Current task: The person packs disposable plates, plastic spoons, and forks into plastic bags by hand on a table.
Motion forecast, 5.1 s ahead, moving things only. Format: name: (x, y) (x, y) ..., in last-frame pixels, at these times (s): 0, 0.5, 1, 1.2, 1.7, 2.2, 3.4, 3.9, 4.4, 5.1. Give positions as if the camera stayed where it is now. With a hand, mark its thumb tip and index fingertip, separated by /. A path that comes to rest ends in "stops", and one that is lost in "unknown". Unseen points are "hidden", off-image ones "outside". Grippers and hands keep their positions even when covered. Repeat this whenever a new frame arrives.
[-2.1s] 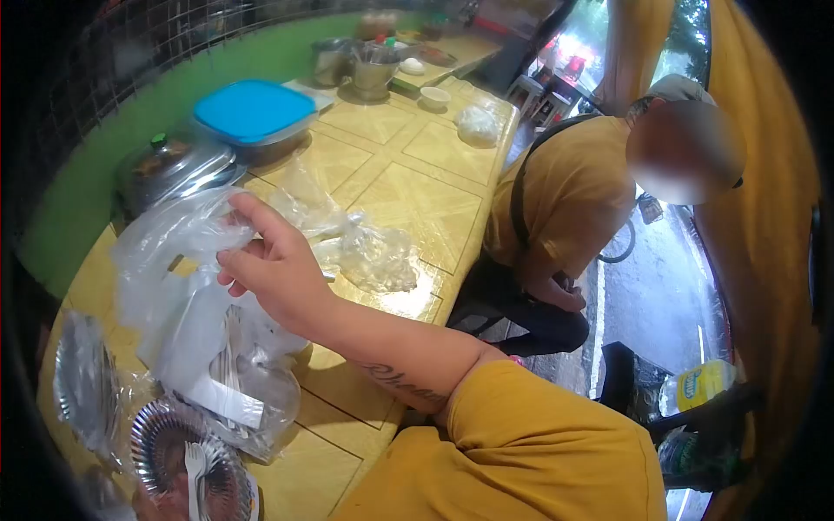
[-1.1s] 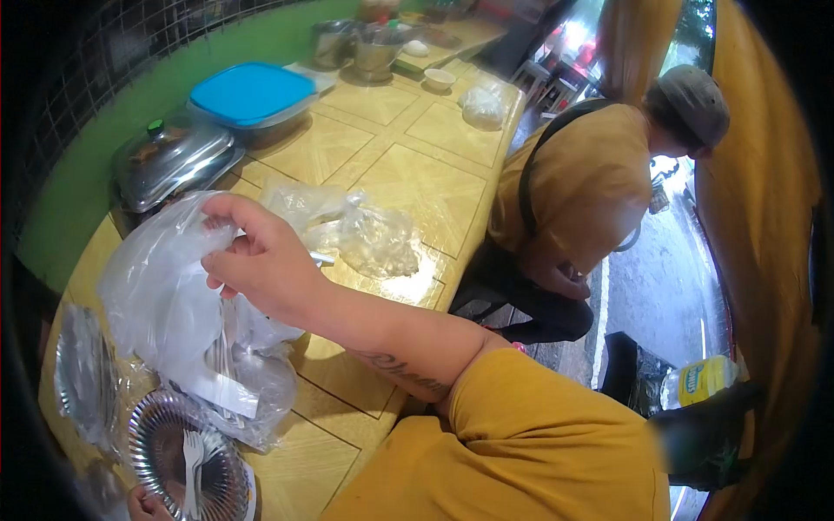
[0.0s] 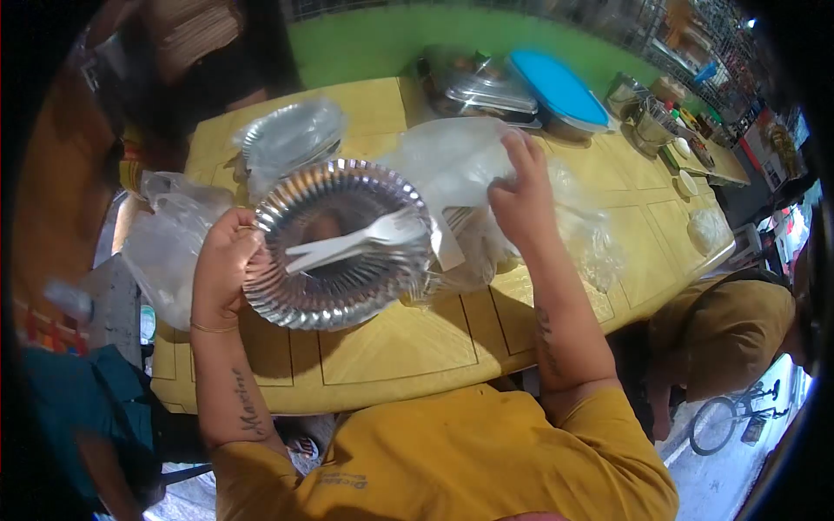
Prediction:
silver disposable plate: (339, 245) (375, 232) (332, 202) (307, 193) (326, 195) (322, 199) (382, 300) (288, 119) (297, 128) (297, 128)
clear plastic bag: (450, 159) (373, 138) (336, 132) (325, 147) (324, 197) (333, 211) (382, 283) (294, 125) (299, 132) (299, 132)
white plastic fork and spoon pair: (358, 240) (381, 231) (336, 196) (311, 195) hidden hidden hidden hidden hidden hidden
left hand: (257, 234)/(259, 224) (284, 239)/(283, 226) (253, 230)/(246, 224) (238, 227)/(232, 223) (264, 223)/(263, 216) (243, 221)/(236, 225) (330, 324)/(324, 267) (237, 163)/(240, 152) (341, 155)/(333, 138) (306, 207)/(295, 194)
right hand: (504, 181)/(502, 130) (451, 216)/(441, 147) (401, 220)/(382, 147) (365, 234)/(340, 165) (280, 256)/(255, 195) (289, 103)/(300, 81) (359, 148)/(364, 155) (523, 144)/(541, 137) (542, 160)/(551, 150) (571, 184)/(581, 173)

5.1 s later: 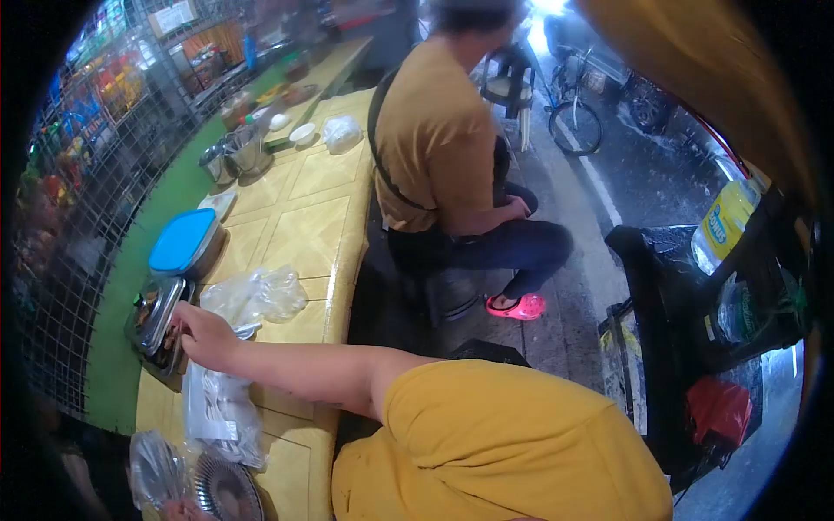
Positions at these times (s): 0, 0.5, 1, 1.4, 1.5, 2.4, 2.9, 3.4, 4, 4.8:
clear plastic bag: hidden hidden hidden hidden hidden (206, 400) (191, 391) (182, 399) (179, 400) (176, 401)
left hand: (180, 499)/(172, 500) (183, 508)/(180, 511) (205, 501)/(202, 499) (204, 502)/(201, 501) (203, 504)/(201, 503) (195, 470)/(191, 465) (175, 390)/(176, 392) (159, 396)/(161, 401) (156, 389)/(156, 390) (150, 387)/(151, 396)
right hand: (188, 331)/(181, 321) (206, 350)/(197, 339) (191, 387)/(178, 376) (177, 379)/(167, 377) (168, 371)/(165, 368) (205, 405)/(205, 398) (185, 390)/(182, 378) (195, 390)/(194, 378) (188, 380)/(187, 374) (172, 384)/(170, 372)

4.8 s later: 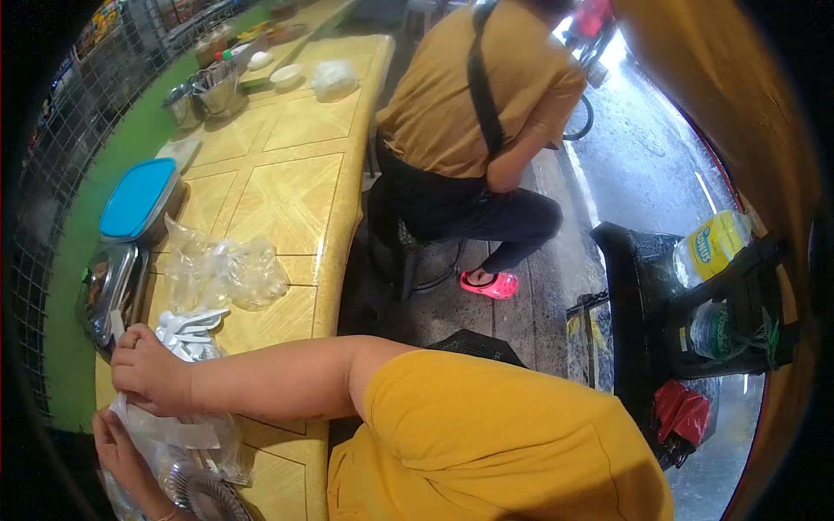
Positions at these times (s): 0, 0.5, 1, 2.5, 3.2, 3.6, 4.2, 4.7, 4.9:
clear plastic bag: (141, 419) (143, 443) (147, 429) (150, 388) (114, 427) (144, 455) (137, 467) (162, 480) (152, 472)
left hand: (110, 409)/(113, 418) (105, 445)/(113, 452) (113, 438)/(105, 444) (156, 441)/(158, 435) (141, 458)/(139, 465) (155, 511)/outside outside/(127, 519) (190, 507)/(142, 514) (179, 519)/(157, 520)
right hand: (133, 401)/(129, 388) (100, 328)/(112, 369) (133, 401)/(132, 395) (128, 360)/(125, 363) (120, 447)/(125, 447) (117, 415)/(128, 438) (117, 446)/(126, 434) (167, 459)/(153, 469) (174, 493)/(166, 519)

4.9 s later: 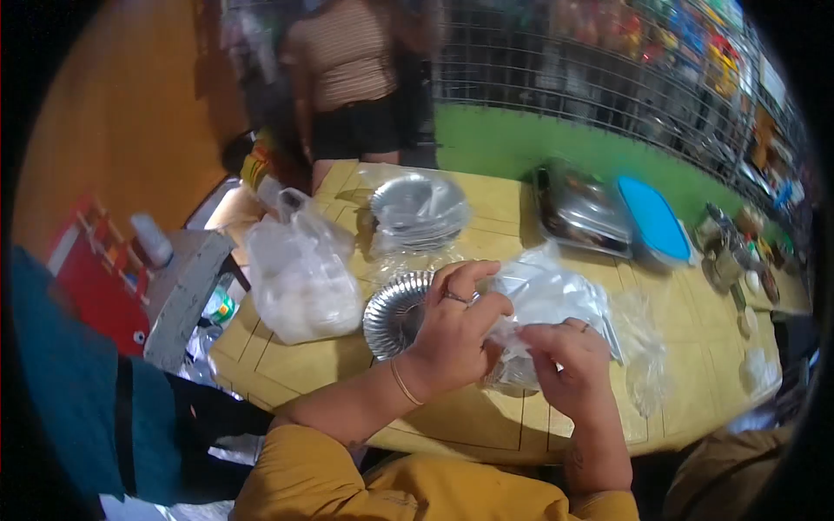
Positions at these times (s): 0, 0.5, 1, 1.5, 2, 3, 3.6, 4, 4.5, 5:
clear plastic bag: (537, 306) (553, 297) (537, 246) (559, 244) (551, 251) (464, 266) (424, 306) (432, 314) stops
silver disposable plate: (407, 317) (407, 317) (407, 317) (420, 322) (408, 274) (446, 269) (423, 301) (427, 315) stops
white plastic spoon: hidden hidden hidden hidden hidden hidden hidden (613, 313) (593, 278) (567, 292)
left hand: (497, 331)/(502, 304) (487, 325)/(500, 311) (437, 264)/(436, 245) (380, 287)/(383, 265) (350, 253)/(350, 249) (395, 280)/(397, 269) (374, 275)/(368, 269) (381, 303)/(377, 291) (511, 351)/(512, 341) (470, 334)/(467, 327)
right hand: (543, 344)/(523, 331) (603, 301)/(607, 280) (617, 273)/(603, 245) (604, 285)/(609, 254) (596, 284)/(605, 255) (494, 342)/(478, 310) (614, 310)/(617, 302) (619, 314)/(622, 318) (592, 284)/(586, 284) (565, 299)/(562, 301)

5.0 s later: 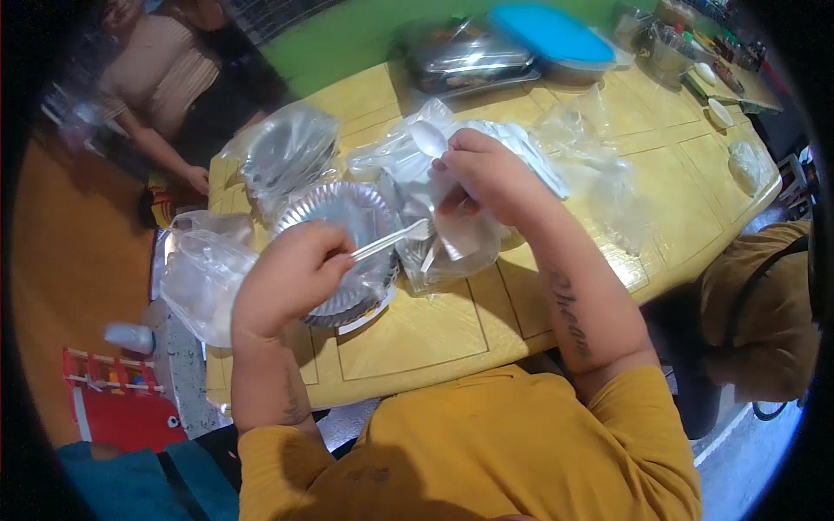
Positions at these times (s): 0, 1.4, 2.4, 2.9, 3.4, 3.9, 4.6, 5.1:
clear plastic bag: (349, 241) (344, 236) (328, 245) (326, 231) (356, 249) (266, 145) (287, 151) (287, 151)
silver disposable plate: (336, 247) (336, 247) (323, 261) (327, 245) (352, 244) (258, 143) (286, 147) (286, 147)
white plastic spoon: (440, 152) (301, 280) (301, 271) (297, 264) (318, 231) hidden hidden hidden
white plastic fork: (388, 241) (298, 270) (307, 256) (305, 248) (338, 216) hidden hidden hidden
left hand: (345, 261)/(341, 254) (296, 307)/(292, 284) (288, 334)/(299, 327) (299, 309)/(307, 297) (263, 296)/(300, 274) (229, 194)/(225, 175) (261, 126)/(260, 120) (305, 322)/(322, 292)
right hand: (449, 160)/(448, 164) (369, 252)/(331, 216) (354, 250)/(320, 208) (357, 260)/(306, 209) (326, 383)/(278, 358) (332, 371)/(292, 362) (350, 344)/(323, 334) (345, 347)/(315, 337)

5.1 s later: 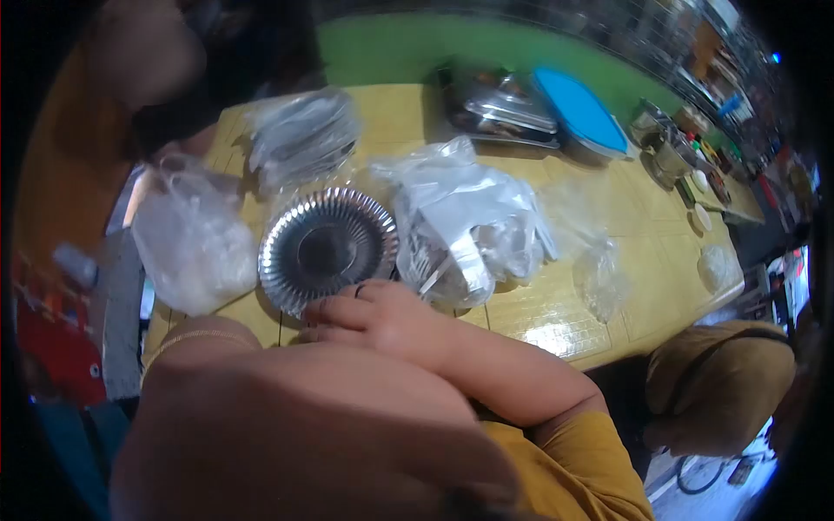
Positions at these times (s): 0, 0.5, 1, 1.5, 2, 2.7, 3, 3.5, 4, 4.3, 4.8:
clear plastic bag: (420, 173) (420, 173) (420, 173) (420, 173) (420, 173) (420, 173) (414, 165) (387, 230) (394, 259) (410, 240) (382, 245)
left hand: (394, 308)/(414, 281) (418, 366)/(455, 325) unknown

